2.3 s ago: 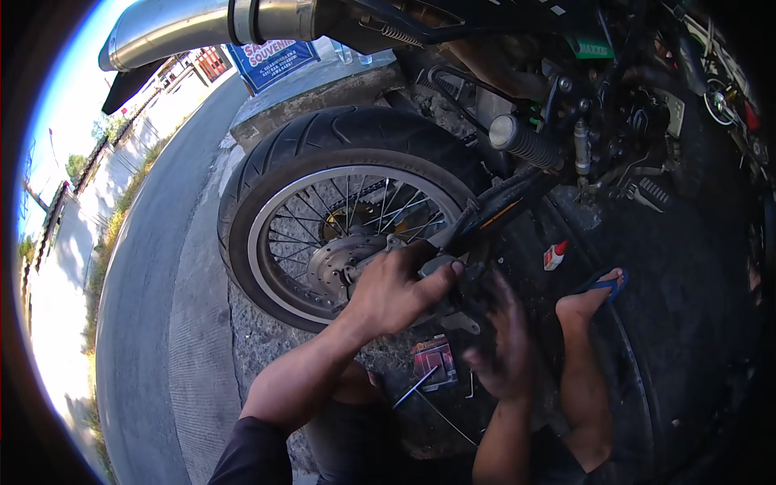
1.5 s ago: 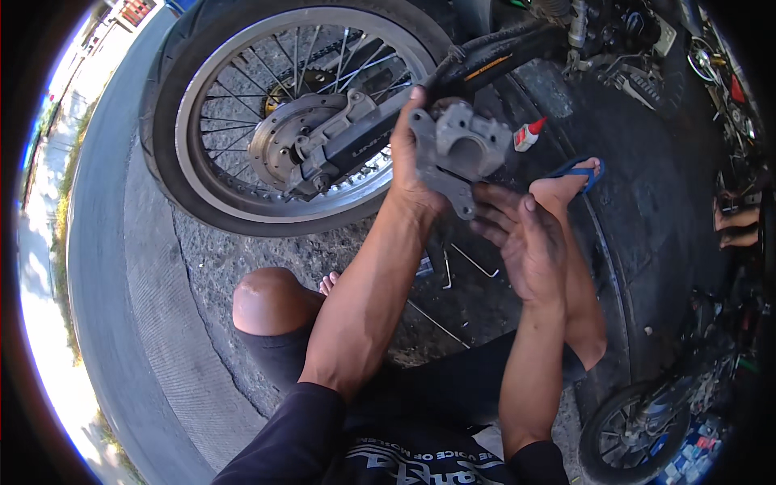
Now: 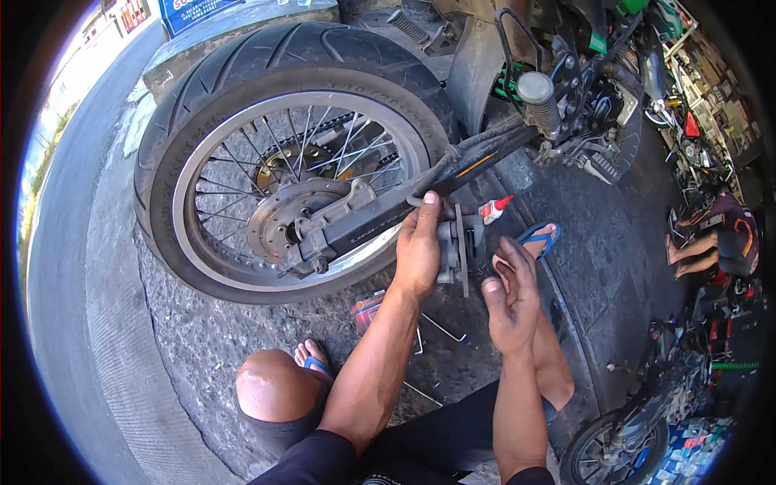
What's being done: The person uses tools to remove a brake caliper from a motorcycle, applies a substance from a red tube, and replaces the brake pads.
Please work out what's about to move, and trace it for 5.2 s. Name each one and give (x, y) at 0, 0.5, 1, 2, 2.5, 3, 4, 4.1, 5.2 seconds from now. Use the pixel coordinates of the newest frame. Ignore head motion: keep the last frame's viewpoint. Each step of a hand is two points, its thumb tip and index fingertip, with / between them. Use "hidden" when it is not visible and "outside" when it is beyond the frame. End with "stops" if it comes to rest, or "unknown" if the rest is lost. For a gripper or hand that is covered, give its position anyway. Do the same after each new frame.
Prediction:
grey metal brake caliper: (453, 249) (448, 251) (439, 251) (441, 246) (458, 248) (457, 250) (457, 257) (457, 257) (476, 272)
long silver hex key: (443, 329) (443, 329) (443, 329) (549, 292) (537, 308) (520, 320) (486, 282) (486, 284) (504, 295)
left hand: (429, 193)/(454, 210) (416, 187)/(447, 215) (408, 192)/(439, 210) (412, 190)/(441, 201) (427, 190)/(456, 208) (431, 190)/(458, 213) (449, 206)/(459, 225) (450, 207)/(459, 225) (469, 232)/(473, 246)
right hand: (476, 290)/(501, 241) (463, 299)/(478, 223) (488, 271)/(497, 244) (531, 299)/(529, 286) (524, 308)/(520, 300) (540, 328)/(531, 309) (520, 284)/(515, 277) (519, 287)/(514, 280) (519, 309)/(518, 304)

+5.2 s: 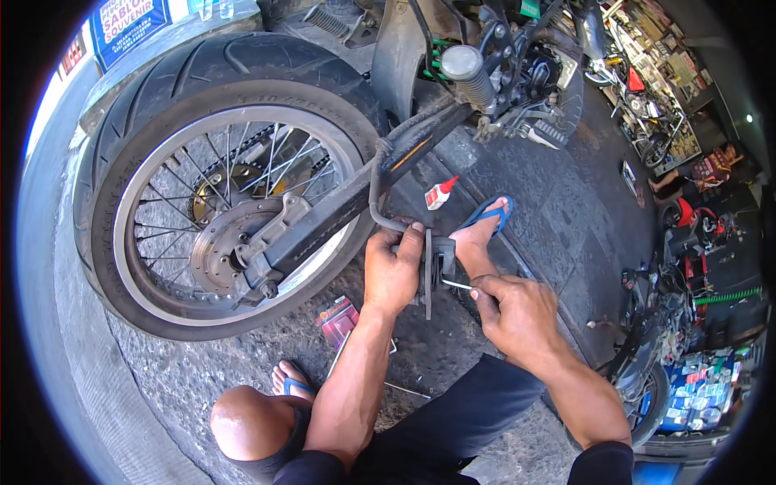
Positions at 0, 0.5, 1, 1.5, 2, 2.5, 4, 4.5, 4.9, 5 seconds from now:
grey metal brake caliper: (432, 264) (437, 261) (447, 260) (448, 257) (421, 261) (378, 277) (358, 265) stops
long silver hex key: (463, 287) (461, 286) (467, 284) (467, 281) (431, 324) (402, 302) (401, 313) (399, 316) (396, 316) (393, 317)
left hand: (417, 225)/(423, 238) (421, 226)/(425, 234) (426, 222)/(429, 234) (426, 221)/(428, 229) (360, 222)/(396, 221) (332, 254)/(362, 248) (334, 241)/(353, 253) (332, 243)/(352, 247) (336, 243)/(345, 252) (336, 244)/(343, 251)
right hand: (484, 295)/(482, 290) (480, 295)/(480, 290) (480, 290)/(483, 288) (479, 288)/(483, 286) (435, 329)/(429, 333) (406, 274)/(394, 279) (403, 296)/(389, 303) (398, 298)/(386, 304) (396, 292)/(382, 302) (393, 287)/(377, 300)

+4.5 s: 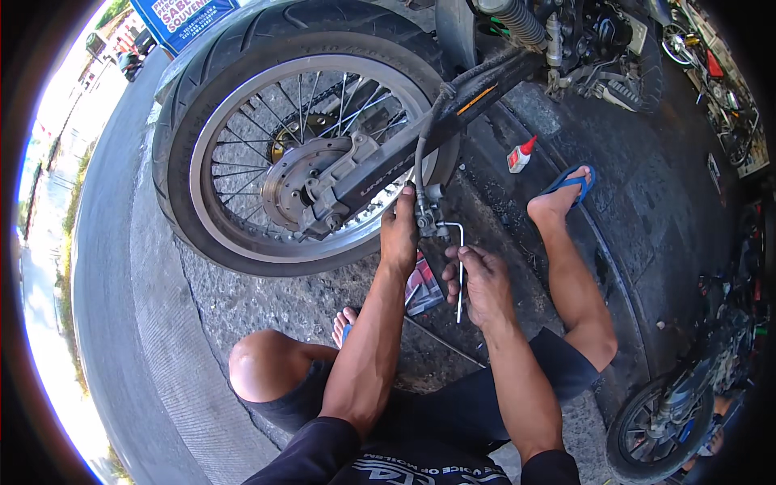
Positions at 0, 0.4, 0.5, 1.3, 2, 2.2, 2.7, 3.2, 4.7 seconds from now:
long silver hex key: (461, 267) (457, 265) (452, 265) (545, 232) (459, 250) (458, 251) (450, 254) (471, 266) (514, 320)
left hand: (402, 189)/(424, 197) (405, 188)/(417, 202) (405, 189)/(415, 200) (395, 189)/(412, 191) (410, 194)/(422, 199) (417, 191)/(421, 194) stops
right hand: (462, 247)/(449, 253) (459, 240)/(445, 249) (457, 234)/(441, 247) (512, 216)/(514, 233) (456, 196)/(449, 220) (459, 197)/(450, 219) (452, 196)/(446, 215) (448, 198)/(457, 223) (475, 272)/(482, 286)

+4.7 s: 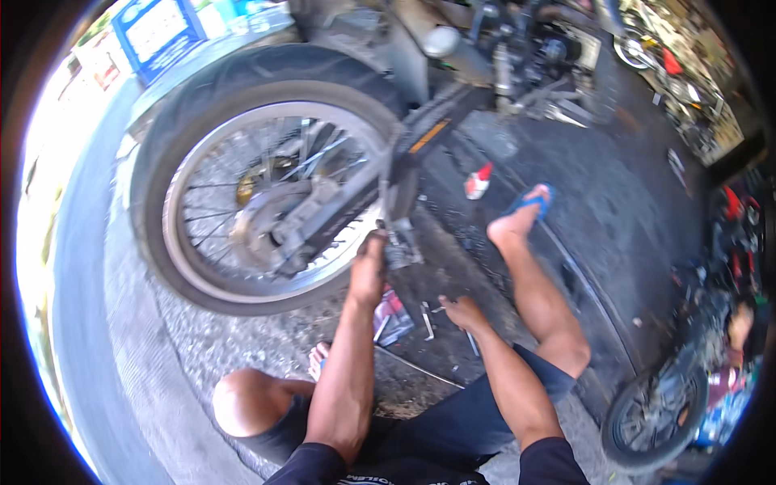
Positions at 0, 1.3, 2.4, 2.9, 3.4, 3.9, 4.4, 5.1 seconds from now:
grey metal brake caliper: (400, 246) (438, 262) (412, 267) (422, 266) (417, 266) (418, 267) (415, 267) (389, 245)
left hand: (377, 232)/(388, 233) (413, 222)/(408, 227) (403, 237)/(384, 247) (383, 227)/(398, 239) (375, 230)/(391, 238) (379, 226)/(392, 236) (397, 232)/(380, 246) (359, 261)/(349, 253)
right hand: (441, 298)/(450, 310) (437, 268)/(446, 241) (419, 271)/(415, 262) (421, 267)/(423, 254) (455, 276)/(458, 266) (410, 282)/(411, 248) (450, 294)/(464, 296) (400, 332)/(407, 324)

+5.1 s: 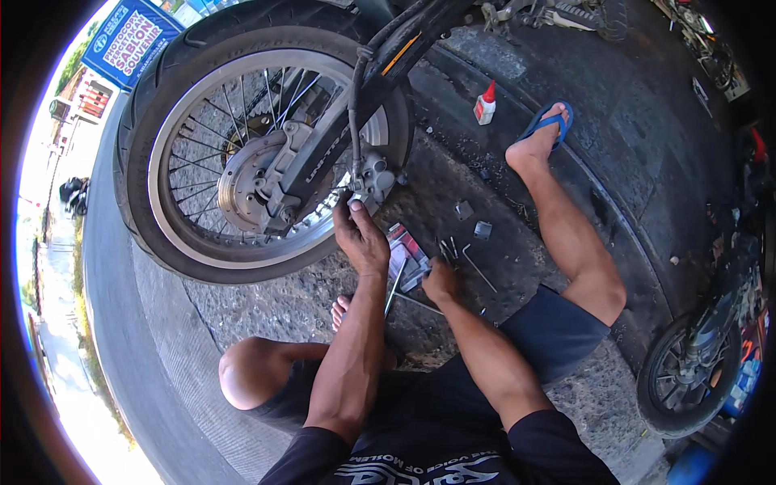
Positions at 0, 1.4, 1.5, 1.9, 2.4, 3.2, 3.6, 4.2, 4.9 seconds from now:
red and black brake pad package card: (406, 257) (408, 246) (421, 248) (437, 257) (441, 255) (433, 236) (420, 239) (453, 255) (456, 305)
clear plastic blister tray: hidden hidden hidden hidden hidden hidden hidden (396, 247) (422, 346)
left hand: (358, 202)/(350, 195) (427, 254)/(398, 235) (435, 263)/(404, 234) (451, 265)/(438, 241) (438, 242)/(438, 234) (404, 221)/(417, 227) (390, 226)/(399, 233) (361, 240)/(375, 245) (416, 296)/(405, 297)
right hand: (422, 275)/(430, 266) (420, 261)/(413, 258) (433, 243)/(423, 247) (447, 237)/(436, 241) (455, 230)/(445, 231) (455, 236)/(452, 232) (438, 244)/(439, 237) (451, 241)/(452, 235) (446, 297)/(454, 284)

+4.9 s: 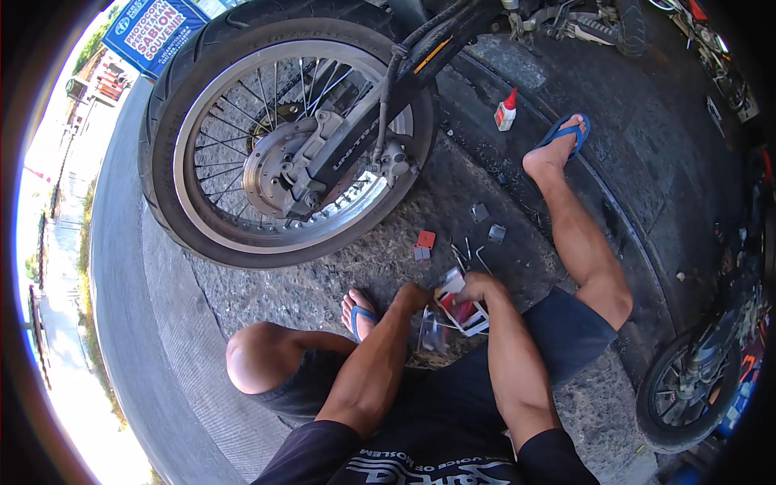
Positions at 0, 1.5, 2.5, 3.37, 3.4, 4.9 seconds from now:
grey metal brake caliper: (393, 162) (396, 181) (402, 175) (399, 166) stops
new orange brake pad: (426, 239) (426, 239) (426, 239) (454, 190) (448, 186) (413, 171)
left hand: (424, 295)/(413, 295) (363, 183)/(364, 181) (371, 136)/(411, 140) (371, 145)/(407, 143) (373, 144)/(410, 142) (372, 137)/(412, 139)
right hand: (454, 296)/(464, 284) (401, 208)/(428, 152) (449, 250)/(452, 244) (466, 198)/(474, 189) (462, 194)/(468, 182) (423, 197)/(412, 157)

